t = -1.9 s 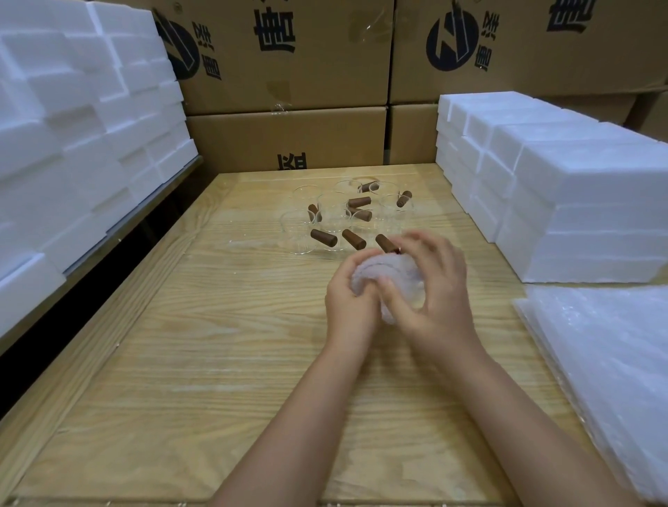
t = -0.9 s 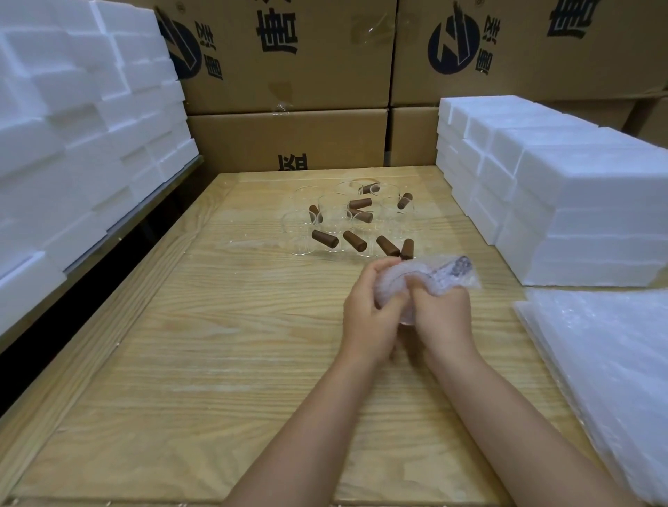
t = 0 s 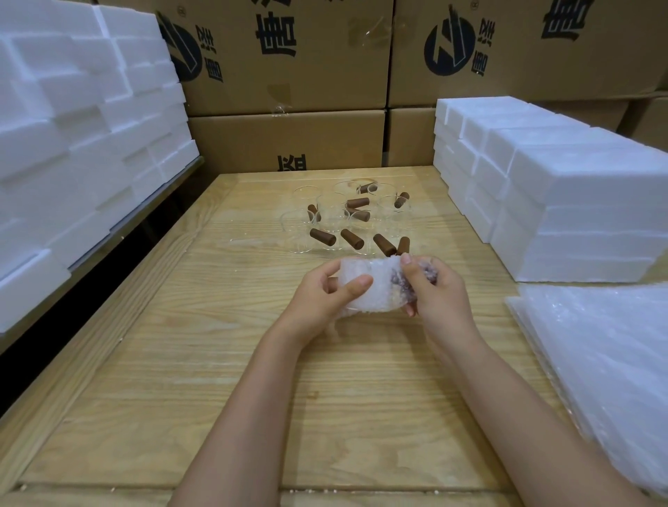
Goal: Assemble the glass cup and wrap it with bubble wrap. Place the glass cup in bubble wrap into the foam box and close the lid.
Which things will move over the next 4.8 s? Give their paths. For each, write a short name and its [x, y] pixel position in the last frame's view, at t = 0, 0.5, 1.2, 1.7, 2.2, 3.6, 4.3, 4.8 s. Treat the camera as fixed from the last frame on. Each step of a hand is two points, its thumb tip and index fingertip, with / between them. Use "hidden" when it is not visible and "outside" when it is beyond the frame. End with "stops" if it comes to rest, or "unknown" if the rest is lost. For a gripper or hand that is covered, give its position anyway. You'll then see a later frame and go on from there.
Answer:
bubble-wrapped glass cup: [379, 283] [332, 276] [336, 273] [336, 273] [336, 273] [336, 273] [336, 273] [343, 272]
white foam box base: [582, 217] [582, 217] [582, 217] [582, 217] hidden [419, 336] [409, 346] [410, 347]
white foam box lid: [591, 175] [591, 175] [591, 175] [591, 175] hidden [244, 225] [234, 279] [233, 280]
left hand: [370, 281]/[371, 267] [333, 287]/[323, 253] [320, 267]/[294, 220] unknown
right hand: [401, 254]/[397, 267] [376, 268]/[376, 249] [472, 237]/[456, 224] unknown

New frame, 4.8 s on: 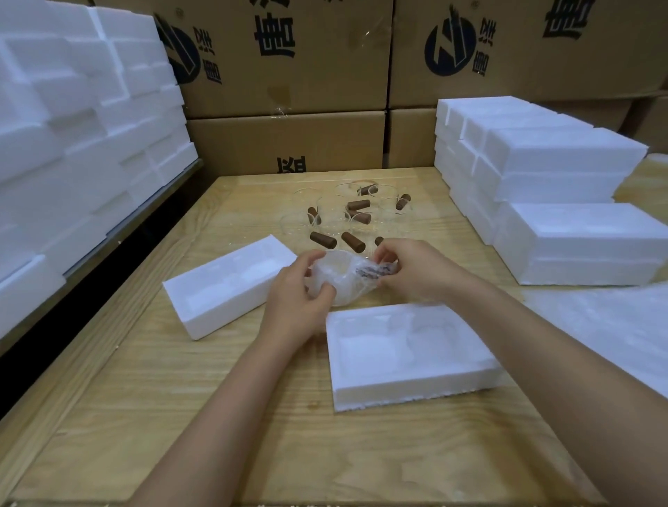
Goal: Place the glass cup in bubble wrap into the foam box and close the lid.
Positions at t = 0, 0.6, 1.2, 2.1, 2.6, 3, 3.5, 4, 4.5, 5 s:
bubble-wrapped glass cup: [344, 276] [379, 239] [380, 257] [381, 270] [385, 270] [378, 287] [370, 307] stops
white foam box base: [411, 353] [411, 353] [411, 353] [411, 353] [408, 337] [406, 337] [406, 337] [401, 330] [405, 337] [405, 337]
white foam box lid: [230, 285] [230, 285] [230, 285] [230, 285] [230, 285] [230, 285] [230, 285] [230, 285] [225, 264] [327, 197]
left hand: [327, 283]/[329, 251] [362, 258]/[354, 211] [344, 258]/[355, 233] [350, 281]/[351, 248] [345, 302]/[351, 297] [362, 287]/[366, 252] [362, 316]/[366, 285] [364, 315]/[369, 275] [269, 259]/[265, 252] [309, 219]/[306, 188]
right hand: [375, 279]/[371, 264] [425, 237]/[414, 247] [427, 252]/[420, 271] [437, 277]/[433, 259] [441, 272]/[439, 261] [429, 286]/[426, 277] [409, 303]/[416, 299] [402, 305]/[409, 302] [444, 256]/[438, 260] [455, 223]/[449, 202]

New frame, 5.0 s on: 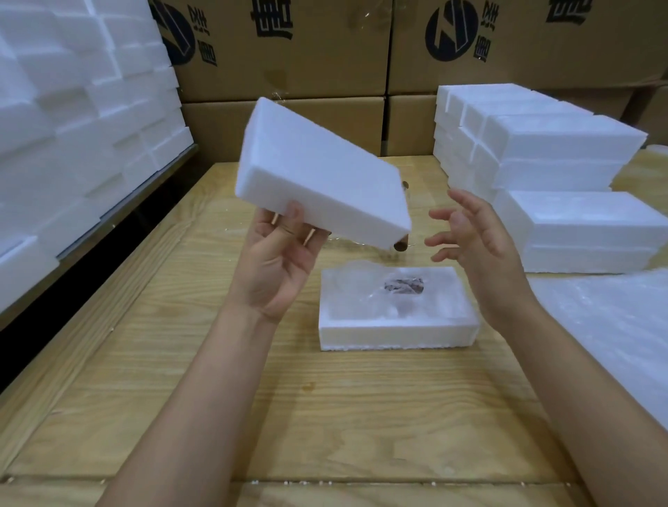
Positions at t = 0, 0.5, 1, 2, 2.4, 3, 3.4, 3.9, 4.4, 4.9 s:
white foam box base: [398, 310] [398, 310] [398, 310] [398, 310] [398, 330] [387, 299] [378, 279] [263, 314] [223, 293] [218, 235]
white foam box lid: [322, 176] [412, 215] [396, 272] [400, 281] [400, 281] [388, 255] [379, 236] [263, 263] [218, 252] [210, 201]
left hand: [305, 201]/[302, 170] [290, 220]/[312, 198] [323, 256]/[337, 234] [342, 291]/[336, 244] [349, 350]/[335, 245] [325, 310]/[322, 232] [314, 276]/[324, 236] [235, 307]/[210, 229] [208, 301]/[166, 241] [196, 235]/[166, 191]
right hand: [451, 206]/[446, 186] [480, 216]/[469, 181] [449, 257]/[441, 236] [460, 248]/[466, 253] [448, 352]/[457, 262] [447, 300]/[448, 226] [443, 275]/[436, 217] [312, 328]/[334, 243] [267, 295]/[281, 224] [258, 249]/[272, 216]

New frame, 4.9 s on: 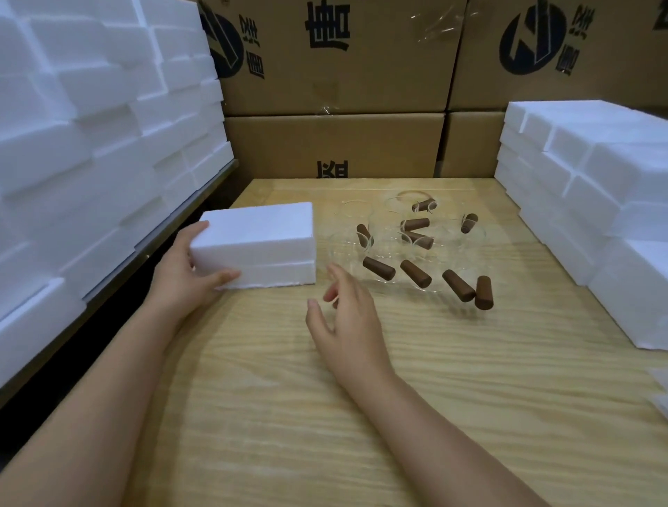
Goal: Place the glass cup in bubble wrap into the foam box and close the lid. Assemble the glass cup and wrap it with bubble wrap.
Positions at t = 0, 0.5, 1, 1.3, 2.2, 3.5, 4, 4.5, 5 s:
white foam box base: [261, 272] [292, 218] stops
white foam box lid: [255, 233] [288, 190] stops
glass cup with wooden handle: [467, 268] [467, 268] [467, 268] [467, 268] [531, 311] [475, 327] [464, 316] [447, 311] [471, 325]
left hand: [236, 270]/[206, 219] [267, 219]/[246, 177] [264, 238]/[225, 223] [333, 287]/[295, 268] [430, 318]/[443, 311] [482, 348]/[481, 294] [479, 336]/[454, 285] [464, 337]/[441, 284] [488, 342]/[469, 292]
right hand: [310, 299]/[327, 258] [296, 301]/[295, 277] [328, 295]/[320, 285] [482, 280]/[509, 269] [596, 323]/[569, 316] [502, 289]/[521, 312] [431, 337]/[492, 300] [466, 325]/[482, 304] [487, 288]/[502, 313]

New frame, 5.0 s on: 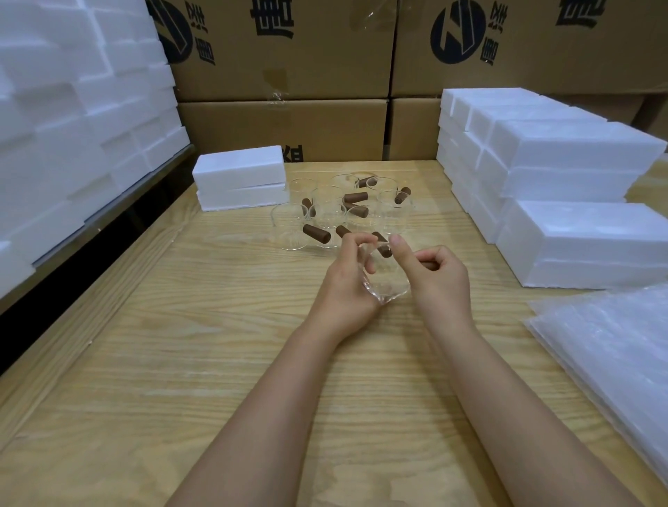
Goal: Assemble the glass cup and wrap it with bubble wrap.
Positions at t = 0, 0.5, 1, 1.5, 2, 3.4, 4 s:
glass cup with wooden handle: [385, 272] [376, 261] [371, 248] [377, 259] [373, 255] [371, 257] [387, 267]
left hand: [401, 286]/[379, 242] [384, 281]/[365, 240] [398, 276]/[364, 231] [402, 275]/[353, 197] [393, 273]/[365, 220] [392, 276]/[367, 223] [399, 277]/[376, 233]
right hand: [389, 235]/[407, 258] [353, 282]/[392, 246] [420, 240]/[420, 225] [422, 233]/[406, 249] [405, 232]/[402, 232] [367, 280]/[383, 245] [404, 227]/[410, 256]

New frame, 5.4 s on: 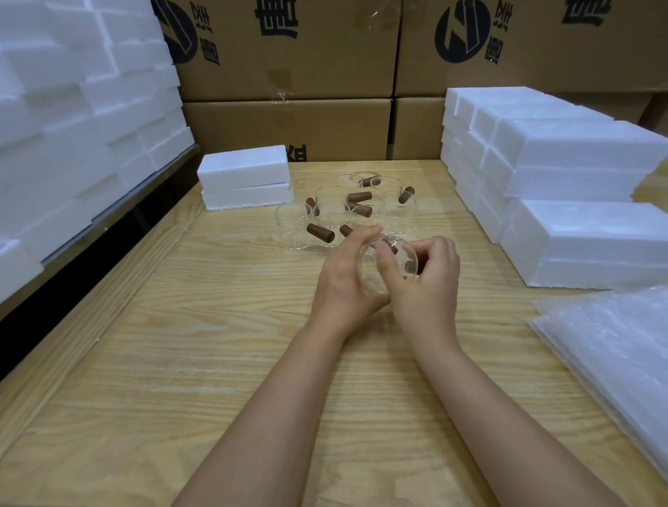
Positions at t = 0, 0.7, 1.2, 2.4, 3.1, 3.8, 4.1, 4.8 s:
glass cup with wooden handle: [388, 264] [382, 257] [389, 240] [379, 238] [382, 238] [386, 241] [395, 237] [404, 240]
left hand: [396, 280]/[381, 229] [406, 275]/[373, 217] [355, 234]/[375, 235] [383, 241]/[390, 229] [390, 241]/[384, 223] [402, 262]/[375, 213] [403, 261]/[369, 207] [406, 270]/[377, 204]
right hand: [378, 243]/[401, 253] [419, 230]/[413, 253] [426, 225]/[432, 235] [397, 242]/[367, 253] [393, 242]/[401, 230] [380, 243]/[409, 227] [414, 233]/[409, 228] [409, 235]/[417, 227]

